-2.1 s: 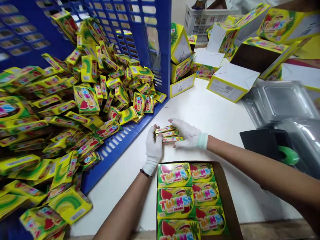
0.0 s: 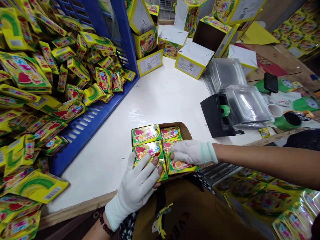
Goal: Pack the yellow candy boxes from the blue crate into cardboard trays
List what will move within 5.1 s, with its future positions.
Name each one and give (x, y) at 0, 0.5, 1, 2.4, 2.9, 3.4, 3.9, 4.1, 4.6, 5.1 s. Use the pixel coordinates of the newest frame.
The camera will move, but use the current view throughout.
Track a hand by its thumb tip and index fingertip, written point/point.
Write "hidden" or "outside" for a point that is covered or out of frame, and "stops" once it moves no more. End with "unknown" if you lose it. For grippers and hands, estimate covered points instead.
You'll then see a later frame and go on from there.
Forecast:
stack of yellow candy boxes: (180, 163) (175, 168) hidden (181, 166) stops
yellow candy box: hidden hidden hidden (137, 116) (172, 132) (172, 146) stops
yellow candy box: hidden hidden hidden (25, 185) (97, 140) (146, 136) (162, 121) (172, 127) (167, 131) (164, 133)
yellow candy box: (40, 187) (40, 187) (40, 187) (40, 187) (40, 187) (40, 187) (40, 187) (40, 187) (40, 187) (79, 156)
left hand: (156, 180)/(163, 170) (157, 182)/(162, 170) (159, 196)/(159, 174) (38, 193)/(32, 177) (97, 136)/(101, 125) (142, 132)/(146, 125) (160, 124)/(155, 119) (155, 136)/(152, 121) (119, 147)/(112, 135) (96, 165)/(69, 154)
right hand: (170, 155)/(175, 159) (168, 169)/(168, 155) (173, 172)/(167, 160) (141, 113)/(142, 111) (175, 127)/(171, 127) (173, 143)/(171, 143) (172, 120)/(161, 109) (173, 123)/(163, 120) (175, 134)/(167, 127) (172, 139)/(165, 138)

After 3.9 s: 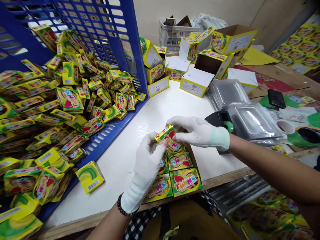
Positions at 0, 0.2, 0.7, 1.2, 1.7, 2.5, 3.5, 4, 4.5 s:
yellow candy box: (167, 137) (178, 143) (173, 146) (171, 148) hidden hidden hidden hidden hidden
yellow candy box: (90, 177) (90, 177) (90, 177) (100, 165) (161, 145) (173, 148) hidden hidden hidden
yellow candy box: hidden hidden hidden hidden hidden (99, 158) (176, 146) stops
left hand: (166, 140)/(162, 135) (161, 150)/(159, 137) (130, 159)/(125, 148) (110, 175)/(90, 164) (147, 167)/(149, 152) (127, 165)/(111, 150) (161, 156)/(159, 142) (81, 170)/(65, 161) (45, 164)/(27, 160)
right hand: (176, 136)/(167, 127) (178, 139)/(169, 136) (180, 149)/(173, 142) (178, 154)/(171, 153) (171, 148)/(164, 142) (181, 160)/(181, 159) (183, 141)/(181, 142) (185, 152)/(182, 153) (181, 147)/(176, 147)

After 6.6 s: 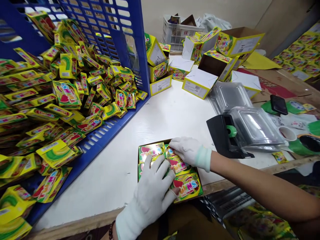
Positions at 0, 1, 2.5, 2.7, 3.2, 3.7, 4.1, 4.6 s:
yellow candy box: (171, 151) (180, 135) (179, 129) (184, 134) (175, 151) (186, 149) (184, 148) hidden
left hand: (178, 188)/(177, 175) (168, 170)/(153, 143) (165, 141)/(162, 129) (168, 156)/(167, 146) (165, 159)/(164, 145) (181, 156)/(183, 151) (178, 154)/(178, 154) (182, 158)/(191, 152)
right hand: (173, 150)/(171, 151) (182, 131)/(179, 121) (192, 134)/(184, 125) (187, 135)/(179, 123) (175, 147)/(171, 147) (187, 139)/(184, 138) (186, 142)/(182, 139) (189, 141)/(185, 142)

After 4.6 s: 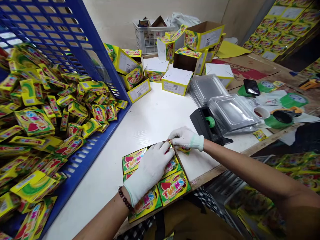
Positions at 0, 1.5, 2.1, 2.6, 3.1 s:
yellow candy box: hidden (22, 192) (52, 172) (154, 154) (157, 148)
left hand: (167, 160)/(174, 153) (60, 196)/(55, 188) (61, 171)/(54, 167) (139, 157)/(139, 148) (156, 169)/(154, 152)
right hand: (171, 142)/(169, 143) (169, 175)/(158, 173) (163, 157)/(155, 146) (159, 144)/(156, 146) (160, 157)/(155, 145)

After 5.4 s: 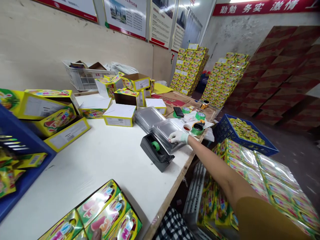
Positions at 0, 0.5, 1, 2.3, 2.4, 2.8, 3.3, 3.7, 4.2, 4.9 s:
clear plastic lid: (169, 132) (145, 135) outside outside outside outside outside outside outside outside
strip of clear tape: hidden hidden hidden hidden hidden hidden hidden (175, 163) (178, 164) (137, 212)
right hand: (167, 143)/(167, 137) (152, 154)/(154, 152) (100, 192)/(99, 188) (173, 156)/(172, 155) (172, 155)/(172, 156) (177, 165)/(181, 168) (175, 168)/(177, 169) (176, 169)/(179, 170) (178, 166)/(182, 168) (138, 218)/(142, 213)

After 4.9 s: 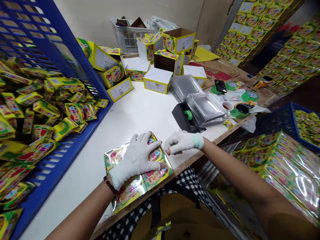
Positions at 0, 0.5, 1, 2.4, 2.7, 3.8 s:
cardboard tray: (138, 171) (138, 171) (137, 170) (133, 152) (132, 153) hidden
clear plastic lid: (138, 169) (138, 169) (137, 168) (136, 149) (136, 150) hidden
left hand: (164, 167)/(161, 144) (159, 152)/(161, 144) (132, 205)/(131, 178) (120, 176)/(125, 174) (121, 184)/(123, 182) unknown
right hand: (168, 155)/(170, 155) (160, 153)/(165, 154) (166, 186)/(154, 175) (155, 173)/(141, 169) (155, 170)/(141, 170) (202, 118)/(199, 117)

